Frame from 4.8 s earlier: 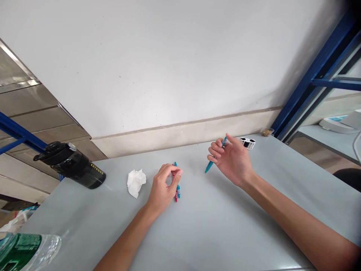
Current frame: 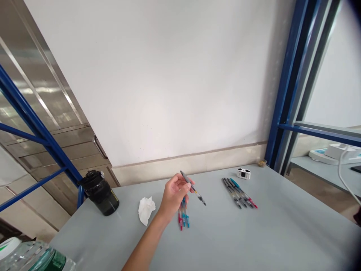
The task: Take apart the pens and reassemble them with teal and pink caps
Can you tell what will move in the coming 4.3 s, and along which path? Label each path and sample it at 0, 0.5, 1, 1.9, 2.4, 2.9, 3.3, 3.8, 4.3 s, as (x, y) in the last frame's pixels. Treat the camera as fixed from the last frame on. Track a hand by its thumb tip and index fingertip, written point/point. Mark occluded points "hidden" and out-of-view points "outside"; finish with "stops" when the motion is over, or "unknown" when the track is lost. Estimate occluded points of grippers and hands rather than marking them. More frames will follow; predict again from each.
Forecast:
gray pen: (193, 189) (190, 191) (193, 197) (193, 195) (194, 196) (194, 195) (193, 195) (198, 188) (191, 191)
left hand: (192, 183)/(190, 184) (192, 190)/(193, 190) (190, 193)/(194, 195) (189, 193)/(189, 204) (188, 192)/(187, 204) (189, 193)/(189, 200) (187, 189)/(183, 206) (172, 182)/(168, 202) (176, 183)/(171, 204)

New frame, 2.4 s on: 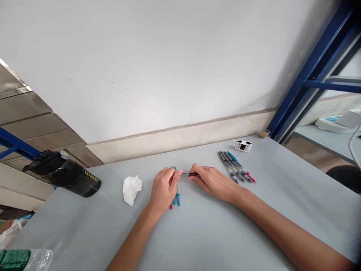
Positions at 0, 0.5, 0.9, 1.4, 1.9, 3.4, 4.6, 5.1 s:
gray pen: (186, 174) (186, 174) (185, 174) (191, 166) (183, 170) (186, 173) stops
left hand: (179, 171)/(178, 183) (181, 172)/(180, 178) (177, 168)/(173, 186) (160, 160)/(155, 183) (165, 161)/(159, 184) (182, 174)/(185, 173) (180, 170)/(183, 168) (179, 171)/(183, 170)
right hand: (191, 177)/(192, 178) (191, 175)/(193, 178) (191, 176)/(193, 179) (198, 169)/(196, 170) (196, 172)/(192, 172) (193, 174)/(193, 175) stops

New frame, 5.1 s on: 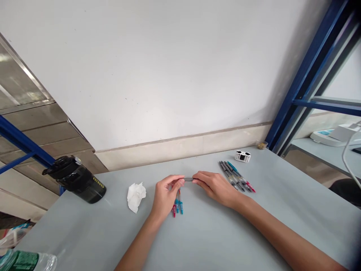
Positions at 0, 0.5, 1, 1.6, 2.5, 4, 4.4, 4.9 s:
gray pen: (189, 179) (191, 174) (203, 165) (218, 169) (204, 162) (183, 196) stops
gray pen: (227, 174) (227, 174) hidden hidden hidden (223, 176) (206, 169) (191, 180)
left hand: (182, 178)/(185, 178) (179, 175)/(179, 173) (185, 178)/(185, 176) (178, 174)/(180, 178) (178, 174)/(181, 177) (179, 186)/(180, 174) (178, 180)/(177, 172) (186, 183)/(182, 168)
right hand: (195, 180)/(194, 184) (198, 170)/(196, 175) (212, 153)/(208, 161) (225, 150)/(228, 163) (207, 160)/(200, 164) (220, 169)/(226, 175) (204, 168)/(207, 168) (196, 182)/(197, 185)

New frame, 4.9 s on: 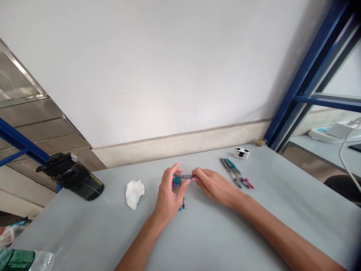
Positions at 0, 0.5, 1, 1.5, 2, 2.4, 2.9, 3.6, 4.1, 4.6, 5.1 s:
gray pen: (191, 177) (190, 182) (189, 184) (188, 179) (187, 179) (188, 179) (189, 180) (192, 173) (191, 175) stops
left hand: (186, 180)/(181, 165) (185, 179)/(187, 183) (184, 178)/(182, 191) (179, 178)/(182, 182) (184, 179)/(184, 183) (185, 177)/(181, 184) (181, 175)/(178, 188) (161, 165)/(158, 185) (165, 166)/(160, 185) (184, 177)/(184, 184) (185, 179)/(188, 177)
right hand: (195, 179)/(196, 182) (191, 185)/(193, 184) (190, 187)/(195, 187) (192, 183)/(192, 181) (193, 182)/(193, 183) (195, 182)/(194, 182) (194, 183)/(194, 182) (199, 176)/(197, 176) (199, 177)/(196, 177) (195, 181)/(195, 180) (195, 180)/(196, 180)

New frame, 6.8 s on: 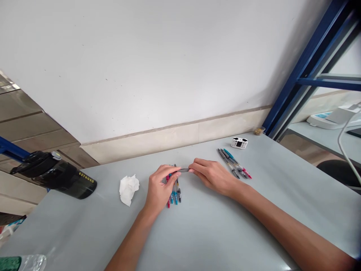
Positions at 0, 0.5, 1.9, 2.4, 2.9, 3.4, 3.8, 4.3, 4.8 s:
gray pen: (185, 170) (184, 171) (221, 160) (211, 152) (193, 159) (180, 189) stops
gray pen: (228, 163) (228, 163) (228, 163) (228, 163) (228, 163) (228, 163) (228, 163) (223, 159) (196, 164)
left hand: (179, 172)/(182, 169) (179, 171)/(181, 168) (176, 169)/(179, 170) (176, 169)/(178, 170) (177, 170)/(180, 169) (183, 178)/(186, 175) (176, 174)/(179, 168) (167, 166)/(167, 164) (174, 169)/(172, 159)
right hand: (192, 170)/(191, 173) (191, 170)/(189, 173) (222, 139)/(229, 152) (226, 132)/(214, 145) (195, 157)/(192, 164) (199, 162)/(193, 164) (225, 156)/(228, 155) (221, 155)/(224, 158) (197, 165)/(196, 165)

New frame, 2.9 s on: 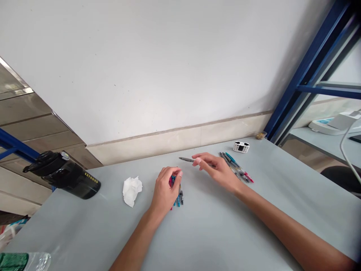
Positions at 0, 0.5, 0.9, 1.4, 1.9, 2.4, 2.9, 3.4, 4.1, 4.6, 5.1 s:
gray pen: (196, 162) (183, 191) stops
gray pen: (227, 163) (227, 163) (230, 167) (225, 163) (199, 166) (187, 176) (189, 176) (191, 177) (189, 170) (189, 172) (191, 177)
left hand: (180, 173)/(183, 172) (185, 181)/(188, 178) (179, 177)/(181, 170) (170, 169)/(170, 166) (177, 172)/(174, 162) (180, 174)/(182, 179) (183, 175)/(183, 179) (183, 176)/(183, 182) (164, 164)/(159, 183) (170, 167)/(167, 184) (184, 176)/(182, 181)
right hand: (197, 160)/(194, 167) (201, 165)/(196, 168) (227, 160)/(230, 159) (223, 159)/(226, 162) (199, 168)/(198, 168) (191, 180)/(190, 175) (191, 178)/(194, 181) (191, 180)/(191, 179) (196, 172)/(197, 173) (195, 175)/(196, 173) (194, 178)/(199, 180)

